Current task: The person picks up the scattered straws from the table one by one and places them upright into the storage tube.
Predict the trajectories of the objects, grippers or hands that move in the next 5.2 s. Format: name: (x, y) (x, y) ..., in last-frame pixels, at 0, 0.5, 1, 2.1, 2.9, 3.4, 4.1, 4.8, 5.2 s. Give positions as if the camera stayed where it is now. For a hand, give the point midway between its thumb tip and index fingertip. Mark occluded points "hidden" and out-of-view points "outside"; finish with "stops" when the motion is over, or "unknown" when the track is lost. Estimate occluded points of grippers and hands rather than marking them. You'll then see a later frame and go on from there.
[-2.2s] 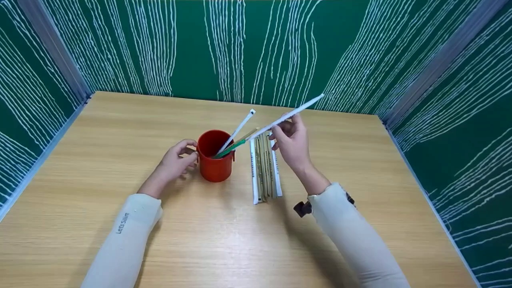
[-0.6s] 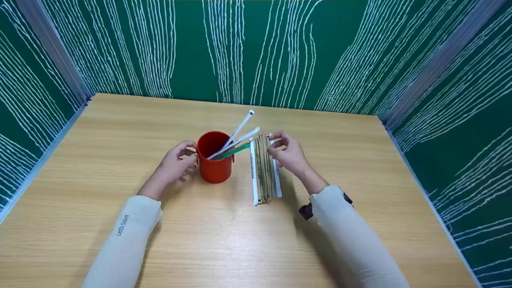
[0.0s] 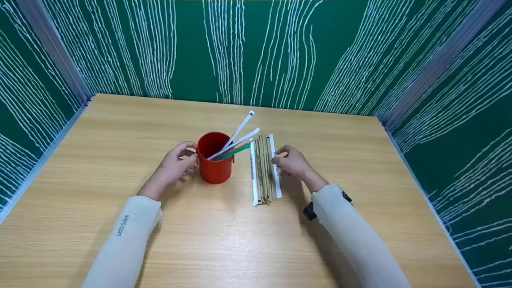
white paper-wrapped straw: (275, 166) (275, 166) (277, 166) (278, 164) (275, 141) (274, 131) (272, 128) (259, 136) (255, 135)
right hand: (284, 156) (286, 161) (287, 163) (288, 164) (284, 143) (279, 134) (276, 130) (265, 137) (266, 135)

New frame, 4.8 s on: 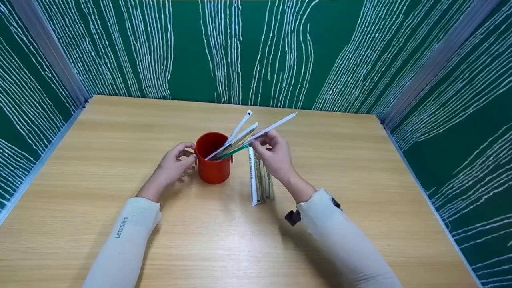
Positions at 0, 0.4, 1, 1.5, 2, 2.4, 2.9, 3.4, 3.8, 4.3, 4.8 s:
white paper-wrapped straw: (258, 135) (253, 134) (236, 143) stops
brown paper-wrapped straw: hidden hidden hidden (269, 167) (269, 167) (270, 167) (274, 168) (277, 166) (275, 161) (274, 145) (271, 138)
right hand: (263, 137) (264, 134) (268, 134) (272, 142) (275, 156) (281, 164) (290, 171) (290, 169) (285, 157) (281, 147) (278, 140)

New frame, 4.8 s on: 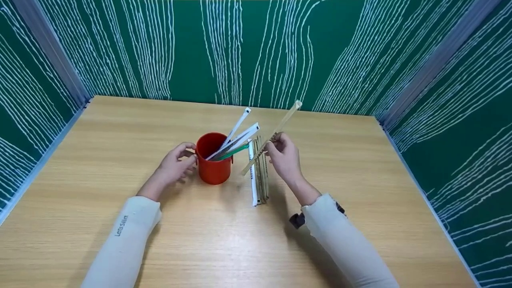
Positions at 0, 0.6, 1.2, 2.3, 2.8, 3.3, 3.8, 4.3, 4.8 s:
brown paper-wrapped straw: (271, 138) (273, 131) (262, 135) (235, 148) hidden hidden hidden hidden hidden
brown paper-wrapped straw: hidden hidden hidden (265, 169) (265, 169) (265, 169) (270, 170) (276, 171) (275, 164)
right hand: (279, 141) (280, 133) (268, 136) (271, 150) (273, 157) (275, 163) (280, 163) (285, 164) (283, 156)

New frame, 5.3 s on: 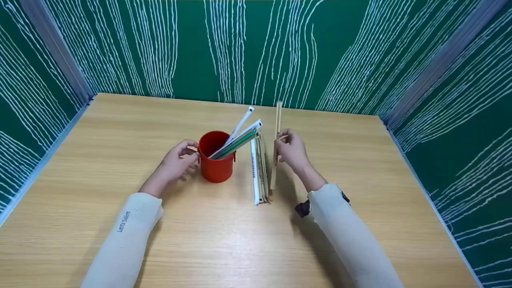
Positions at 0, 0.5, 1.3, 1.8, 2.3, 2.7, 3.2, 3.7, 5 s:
brown paper-wrapped straw: (276, 146) (273, 133) (265, 131) (251, 142) (243, 145) (239, 147) stops
right hand: (287, 137) (284, 127) (275, 128) (266, 137) (271, 138) (271, 147) (274, 154) (277, 162) (282, 167)

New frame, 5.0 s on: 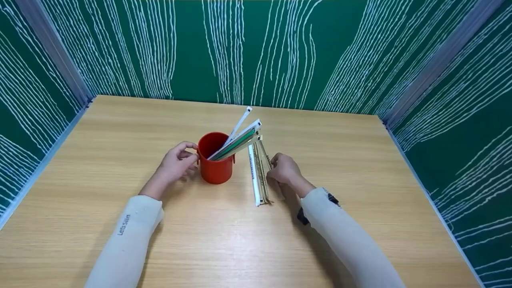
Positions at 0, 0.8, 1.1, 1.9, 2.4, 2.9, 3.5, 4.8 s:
brown paper-wrapped straw: (272, 169) (275, 163) (276, 158) (269, 150) (268, 141) (271, 129) (271, 126) (241, 145)
right hand: (282, 168) (284, 162) (284, 156) (278, 146) (277, 137) (278, 128) (276, 126) (270, 143)

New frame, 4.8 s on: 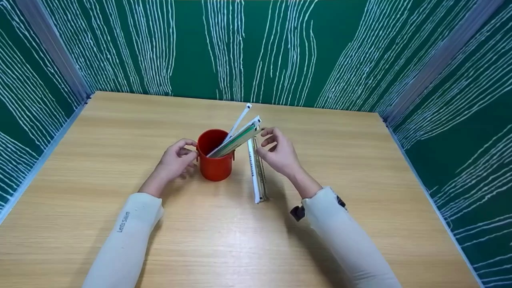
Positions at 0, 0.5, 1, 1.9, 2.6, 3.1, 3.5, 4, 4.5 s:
brown paper-wrapped straw: (262, 169) (262, 169) (263, 169) (272, 171) (273, 152) (268, 143) (268, 129) (271, 122) (264, 125)
right hand: (270, 140) (271, 156) (275, 165) (283, 167) (281, 147) (278, 135) (277, 128) (279, 121) (271, 125)

